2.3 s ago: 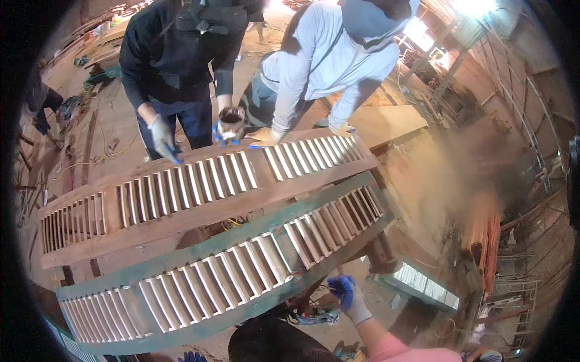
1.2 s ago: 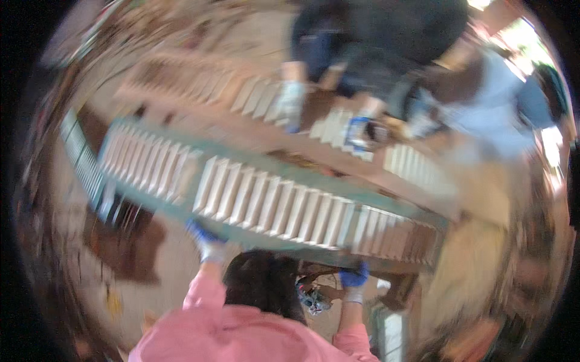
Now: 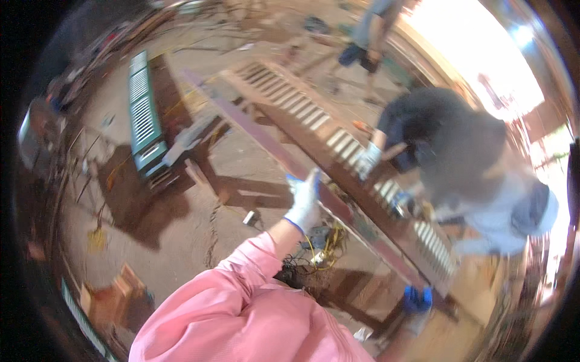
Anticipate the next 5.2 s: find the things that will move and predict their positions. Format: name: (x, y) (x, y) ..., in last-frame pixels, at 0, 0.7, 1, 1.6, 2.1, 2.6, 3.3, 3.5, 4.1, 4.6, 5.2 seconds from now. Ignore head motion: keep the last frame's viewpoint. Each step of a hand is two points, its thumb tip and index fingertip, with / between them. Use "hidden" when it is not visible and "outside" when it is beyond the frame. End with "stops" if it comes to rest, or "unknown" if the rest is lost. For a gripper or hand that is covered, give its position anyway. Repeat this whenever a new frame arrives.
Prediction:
green louvered shutter with maroon edge: (323, 199) (362, 223) (349, 224) (340, 232) (345, 235) (343, 234) (341, 235) (341, 234) (351, 237) (350, 236) (349, 231)
small putty knife: hidden (435, 261) (421, 218) hidden hidden hidden (410, 199) (410, 200) (411, 201) (411, 202) (447, 263)
left hand: (316, 170)/(297, 169) (312, 149)/(310, 154) (304, 149)/(295, 153) (294, 154)/(278, 158) (299, 155)/(282, 157) (298, 154)/(290, 157) (297, 153)/(291, 155) (300, 154)/(290, 156) (309, 155)/(287, 156) (309, 154)/(288, 155) (302, 168)/(296, 153)
right hand: (429, 290)/(425, 283) (436, 270)/(434, 266) (425, 223)/(424, 220) (396, 202)/(395, 202) (397, 201)/(397, 200) (404, 204)/(401, 202) (413, 200)/(413, 201) (404, 183)/(404, 179) (400, 201)/(400, 200) (417, 203)/(414, 203) (448, 270)/(446, 264)

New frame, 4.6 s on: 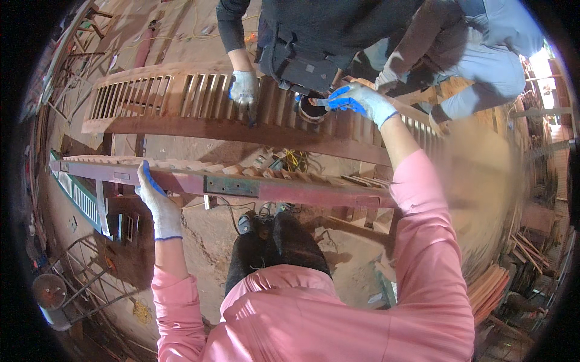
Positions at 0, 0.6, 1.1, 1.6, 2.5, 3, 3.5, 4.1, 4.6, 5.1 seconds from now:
green louvered shutter with maroon edge: (269, 187) (268, 178) (272, 169) (279, 166) (285, 163) (287, 162) (277, 170) (276, 190) (269, 191) (271, 196)
small putty knife: (322, 102) (415, 176) (401, 187) (386, 198) (385, 201) (385, 200) (420, 155) (381, 61) (369, 47) (346, 21)
cup of brown putty: (313, 108) (313, 108) (313, 108) (313, 108) (313, 108) (313, 108) (313, 108) (313, 108) (387, 41) outside
left hand: (143, 160)/(143, 167) (155, 172)/(146, 158) (229, 190)/(214, 147) (234, 191)/(222, 161) (230, 187)/(223, 156) (233, 186)/(223, 154) (235, 192)/(223, 162) (226, 206)/(225, 164) (220, 205)/(236, 169) (209, 202)/(241, 163)
right hand: (331, 99)/(329, 101) (421, 189)/(416, 177) (421, 200)/(417, 188) (382, 215)/(391, 203) (381, 222)/(389, 204) (380, 219)/(388, 204) (421, 165)/(423, 160) (384, 60)/(383, 65) (394, 54)/(397, 53) (410, 36)/(413, 7)

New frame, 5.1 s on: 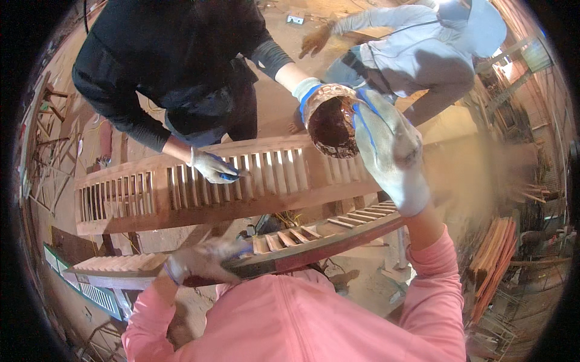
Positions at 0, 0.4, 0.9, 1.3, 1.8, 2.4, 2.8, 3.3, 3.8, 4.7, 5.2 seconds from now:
green louvered shutter with maroon edge: (276, 255) (269, 253) (269, 253) (269, 253) (269, 253) (269, 253) (269, 253) (282, 244) (282, 237) stops
small putty knife: (305, 116) (271, 125) (260, 141) (252, 153) (243, 167) (350, 191) (382, 248) (366, 242) (377, 241) (363, 241) (362, 244)
cup of brown putty: (333, 120) (256, 162) (239, 163) (232, 168) (218, 169) (210, 187) (223, 244) (234, 256) (222, 252) (213, 238) (388, 94)
left hand: (239, 284)/(250, 245) (198, 137)/(259, 115) (205, 145)/(235, 117) (195, 151)/(225, 119) (174, 151)/(210, 117) (174, 183)/(206, 158) (204, 228)/(228, 208) (195, 234)/(215, 207) (186, 229)/(208, 202) (181, 235)/(210, 213) (186, 232)/(219, 206)
right hand: (362, 124)/(362, 103) (288, 155)/(278, 138) (270, 176)/(269, 168) (255, 189)/(258, 180) (265, 167)/(259, 165) (369, 194)/(360, 189) (390, 250)/(387, 247) (362, 257)/(366, 250) (376, 254)/(381, 244) (363, 256)/(365, 245) (364, 258)/(367, 247)

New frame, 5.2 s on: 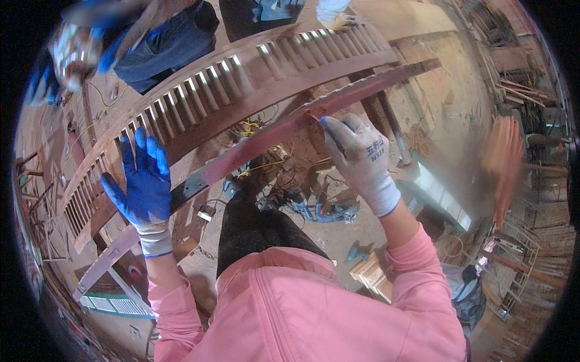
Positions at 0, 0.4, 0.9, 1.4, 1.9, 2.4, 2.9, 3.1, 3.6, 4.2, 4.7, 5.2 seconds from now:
green louvered shutter with maroon edge: (239, 153) (238, 155) (240, 152) (241, 151) (239, 151) (284, 129) (306, 114) (303, 113) (300, 112) stops
small putty knife: (320, 120) (305, 131) (316, 125) (317, 119) (328, 119) (438, 87) (437, 73) (433, 71) (439, 69) (432, 69) (437, 61) (439, 67)
left hand: (103, 177)/(124, 134) (102, 177)/(126, 134) (104, 174)/(127, 133) (104, 175)/(126, 133) (106, 174)/(132, 131) (232, 185)/(215, 139) (210, 192)/(198, 163) (203, 193)/(190, 166) (196, 197)/(184, 169) (194, 196)/(182, 170) (199, 192)/(186, 166) (200, 192)/(189, 163)
right hand: (330, 141)/(327, 122) (320, 162)/(310, 145) (330, 146)/(326, 129) (330, 144)/(326, 131) (339, 135)/(338, 120) (445, 94)/(442, 89) (443, 75)/(441, 75) (438, 74)/(435, 73) (439, 76)/(441, 69) (435, 77)/(433, 72) (441, 69)/(440, 67) (443, 72)/(441, 67)

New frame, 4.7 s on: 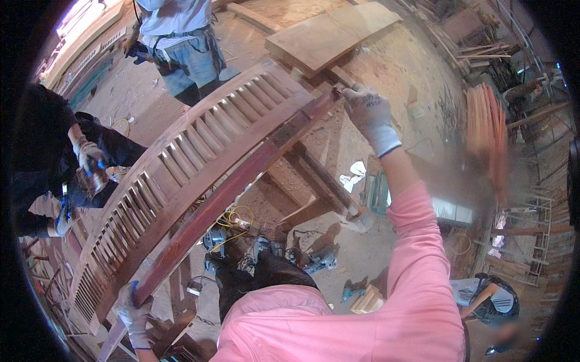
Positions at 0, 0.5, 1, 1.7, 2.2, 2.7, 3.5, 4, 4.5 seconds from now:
right hand: (348, 99)/(346, 95) (352, 100)/(349, 94) (349, 106)/(347, 100) (339, 109)/(334, 101) (345, 104)/(343, 97) (345, 106)/(342, 99) (348, 105)/(346, 98) (346, 101)/(345, 96) (348, 92)/(347, 88)

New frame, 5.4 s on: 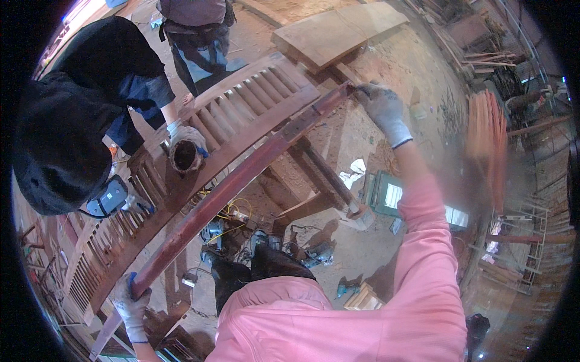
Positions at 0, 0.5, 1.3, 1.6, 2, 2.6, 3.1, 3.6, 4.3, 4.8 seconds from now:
green louvered shutter with maroon edge: (228, 186) (228, 187) (179, 241) (171, 249) (168, 251) (169, 250) (169, 252) stops
small putty knife: (354, 88) (358, 86) (198, 237) (198, 227) (187, 237) (175, 249) (178, 248) (186, 237) (190, 239) (175, 250)
right hand: (360, 94)/(359, 88) (366, 90)/(364, 86) (208, 228)/(206, 230) (203, 216)/(206, 219) (198, 247)/(195, 236) (186, 269)/(180, 252) (186, 261)/(185, 248) (198, 262)/(192, 246) (201, 255)/(198, 243) (185, 263)/(181, 248)

